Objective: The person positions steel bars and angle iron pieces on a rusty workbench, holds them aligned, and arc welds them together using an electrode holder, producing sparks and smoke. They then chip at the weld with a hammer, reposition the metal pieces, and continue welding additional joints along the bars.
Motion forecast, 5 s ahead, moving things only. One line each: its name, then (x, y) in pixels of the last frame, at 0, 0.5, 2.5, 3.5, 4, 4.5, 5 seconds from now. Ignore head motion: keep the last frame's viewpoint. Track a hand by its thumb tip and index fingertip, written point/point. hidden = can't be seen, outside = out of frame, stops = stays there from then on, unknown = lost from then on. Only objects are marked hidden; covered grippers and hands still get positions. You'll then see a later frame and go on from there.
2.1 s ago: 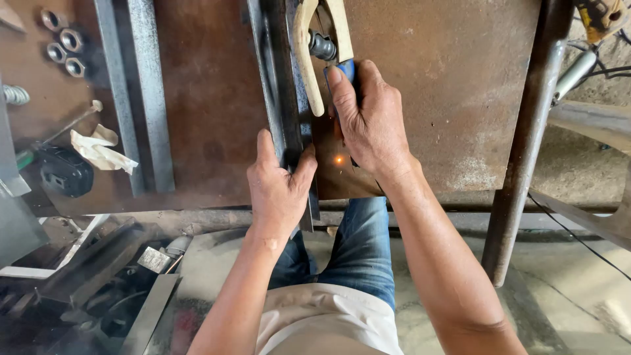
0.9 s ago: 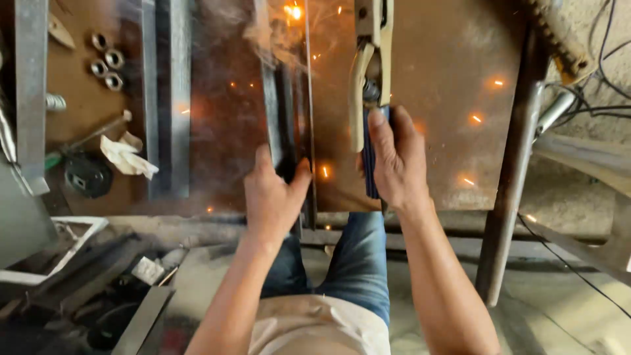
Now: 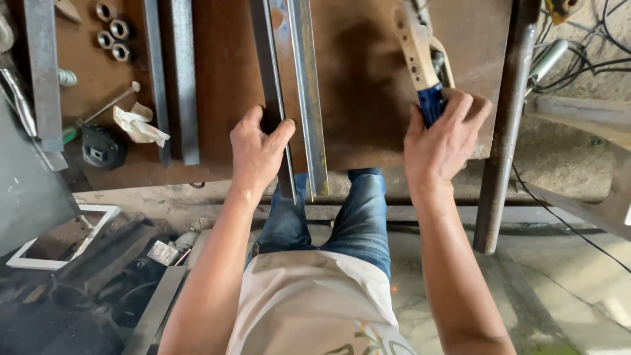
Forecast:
electrode holder with blue handle: (426, 67) (424, 63) (424, 63) (326, 83) (302, 73) (295, 73) (371, 94)
welded pair of angle irons: (286, 49) (133, 55) (251, 82) (254, 77) (255, 80) (255, 82) (248, 39)
left hand: (286, 123)/(268, 134) (143, 186)/(123, 184) (279, 144)/(261, 146) (282, 140)/(264, 140) (282, 140)/(263, 143) (283, 141)/(263, 146) (281, 146)/(257, 151)
right hand: (414, 110)/(450, 94) (324, 23)/outside (481, 43)/(489, 35) (326, 103)/(322, 90) (304, 97)/(320, 70) (302, 95)/(318, 69) (365, 128)/(391, 115)

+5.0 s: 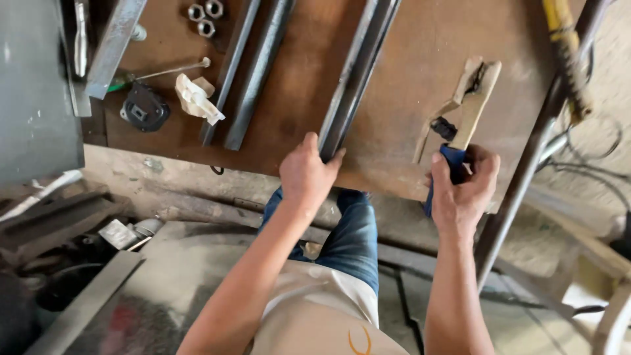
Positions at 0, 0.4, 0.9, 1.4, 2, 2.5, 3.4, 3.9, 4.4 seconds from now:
electrode holder with blue handle: (457, 130) (419, 110) (418, 96) hidden hidden hidden hidden outside outside
welded pair of angle irons: (363, 49) (328, 37) (336, 54) hidden hidden hidden hidden outside outside
left hand: (344, 150)/(319, 148) (327, 153)/(321, 150) (334, 177)/(307, 169) (183, 288)/(189, 289) outside (105, 321)/(92, 335) outside outside outside
right hand: (437, 157)/(460, 152) (412, 144)/(431, 126) (406, 133)/(436, 122) (309, 239)/(309, 225) outside/(22, 353) (139, 259)/(142, 262) unknown

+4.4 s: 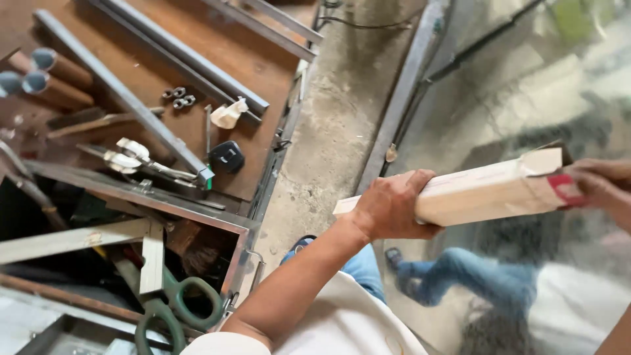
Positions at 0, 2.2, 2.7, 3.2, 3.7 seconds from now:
right hand: (571, 178)/(558, 173) outside outside outside outside

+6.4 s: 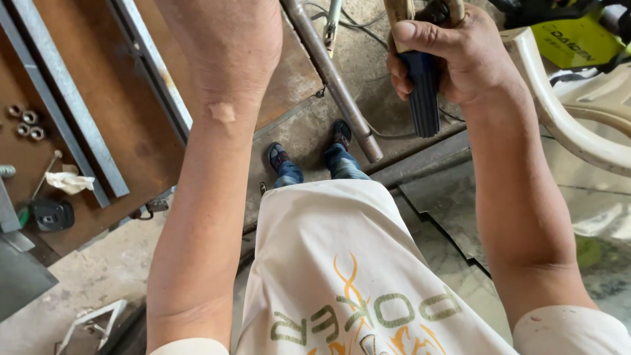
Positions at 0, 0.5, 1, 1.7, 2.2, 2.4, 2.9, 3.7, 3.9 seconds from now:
electrode holder with blue handle: (419, 35) (451, 39) (406, 56) (302, 170) (321, 124) (353, 100) (338, 110) (288, 105) (287, 102)
welded pair of angle irons: (143, 54) (143, 54) (143, 54) (232, 107) (218, 106) (191, 131) (174, 146) (155, 103) (162, 105)
long welding rod: hidden hidden (317, 32) (340, 68) (308, 47) (291, 42) (251, 58) (193, 41) (199, 47)
right hand: (404, 29)/(405, 29) (424, 33)/(422, 29) (428, 42)/(405, 45) (407, 193)/(403, 167) (350, 189)/(360, 144) (356, 170)/(366, 123) (328, 153)/(344, 121) (279, 138)/(289, 101) (280, 140)/(293, 106)

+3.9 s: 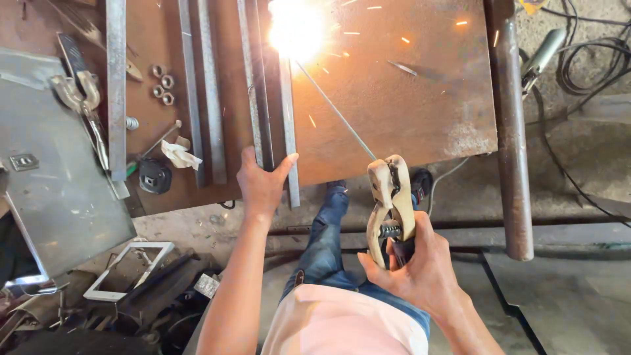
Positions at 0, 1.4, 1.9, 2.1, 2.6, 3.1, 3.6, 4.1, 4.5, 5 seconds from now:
electrode holder with blue handle: (392, 217) (382, 237) (384, 244) (385, 241) (387, 231) (399, 222) (412, 207) (419, 202) (434, 204) (418, 211)
welded pair of angle irons: (268, 69) (266, 104) (262, 79) (263, 72) (263, 64) (264, 66) stops
long welding rod: (333, 108) (324, 129) (318, 119) (321, 120) (326, 117) (333, 106) (340, 102) (344, 97) (357, 91) (343, 110)
left hand: (295, 155)/(265, 147) (294, 155)/(262, 156) (294, 154)/(261, 155) (295, 153)/(263, 156) (295, 154)/(264, 157) stops
right hand: (363, 259)/(396, 225) (353, 268)/(389, 237) (358, 276)/(395, 246) (359, 274)/(397, 241) (358, 271)/(395, 228) (366, 269)/(394, 223) (379, 259)/(402, 206) (388, 252)/(406, 201) (406, 248)/(420, 223) (389, 263)/(408, 207)

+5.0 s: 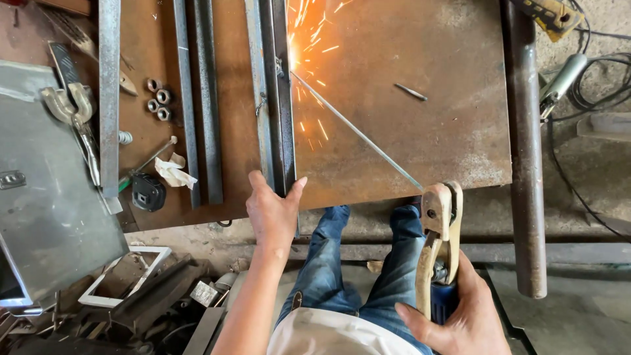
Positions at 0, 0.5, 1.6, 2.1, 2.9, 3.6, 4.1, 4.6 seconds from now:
electrode holder with blue handle: (439, 251) (448, 259) (414, 279) (418, 288) (428, 294) (416, 291) (399, 287) (396, 285)
welded pair of angle irons: (271, 84) (269, 87) (267, 89) (270, 89) (273, 126) (270, 114) (270, 83) (267, 88)
long welding rod: (357, 131) (378, 132) (342, 148) (353, 152) (349, 156) (337, 150) (331, 150) (332, 153)
right hand: (403, 310)/(427, 243) (406, 301)/(436, 256) (379, 321)/(414, 284) (386, 324)/(424, 285) (386, 343)/(422, 295) (381, 335)/(422, 296) (377, 321)/(419, 279) (374, 328)/(412, 288)

